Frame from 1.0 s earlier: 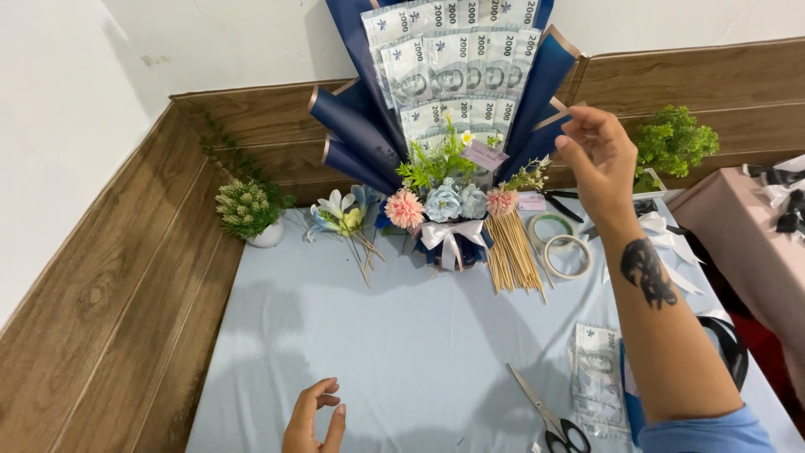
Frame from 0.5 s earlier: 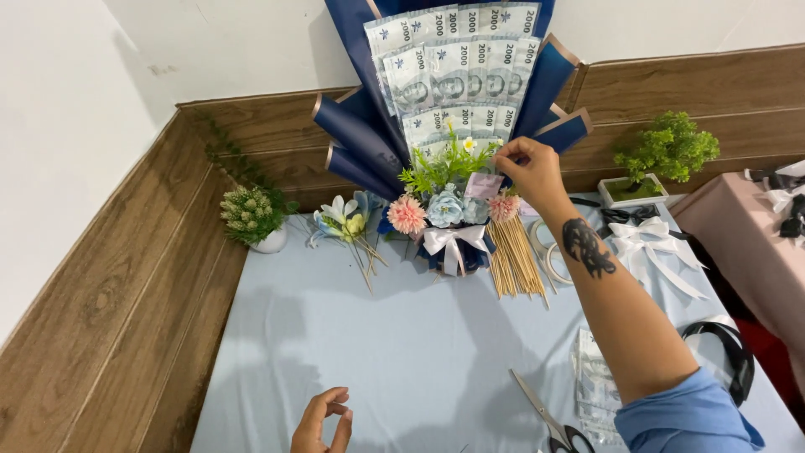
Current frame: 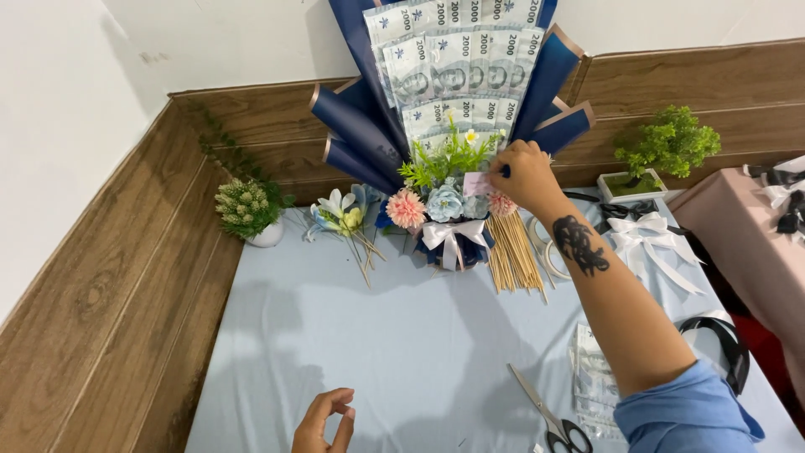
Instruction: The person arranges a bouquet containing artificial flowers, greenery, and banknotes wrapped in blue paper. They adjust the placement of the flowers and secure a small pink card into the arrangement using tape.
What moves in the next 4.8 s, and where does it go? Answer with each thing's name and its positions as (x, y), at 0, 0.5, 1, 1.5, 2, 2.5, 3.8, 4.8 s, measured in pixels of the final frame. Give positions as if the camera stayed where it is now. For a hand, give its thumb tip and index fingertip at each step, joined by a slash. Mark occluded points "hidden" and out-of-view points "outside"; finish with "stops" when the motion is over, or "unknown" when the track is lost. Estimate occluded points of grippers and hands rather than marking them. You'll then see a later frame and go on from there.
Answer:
small pink card: (478, 184) (473, 170) (477, 154) (479, 155) (481, 155) (480, 155) (476, 164) (477, 220)
left hand: (349, 409)/(352, 394) (352, 415)/(357, 400) (354, 415)/(359, 402) (356, 418)/(361, 405) (357, 416)/(362, 406) (358, 416)/(364, 407) (362, 418)/(369, 409) (364, 421)/(371, 410)
right hand: (492, 177)/(493, 175) (488, 166)/(484, 169) (480, 145)/(489, 152) (482, 146)/(492, 148) (490, 145)/(506, 133) (487, 147)/(498, 120) (488, 164)/(508, 124) (490, 223)/(473, 212)

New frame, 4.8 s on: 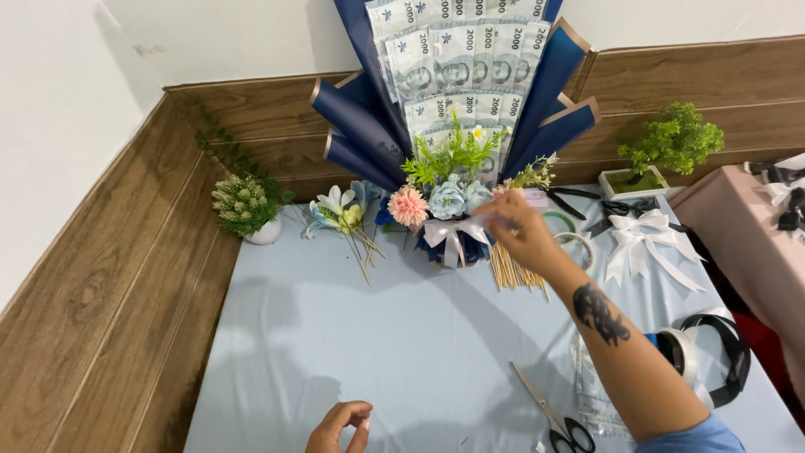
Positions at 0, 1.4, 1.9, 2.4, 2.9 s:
right hand: (491, 222)/(475, 211) (467, 211)/(491, 214) (470, 216)/(497, 216) (465, 218)/(494, 221) (462, 215)/(477, 200)

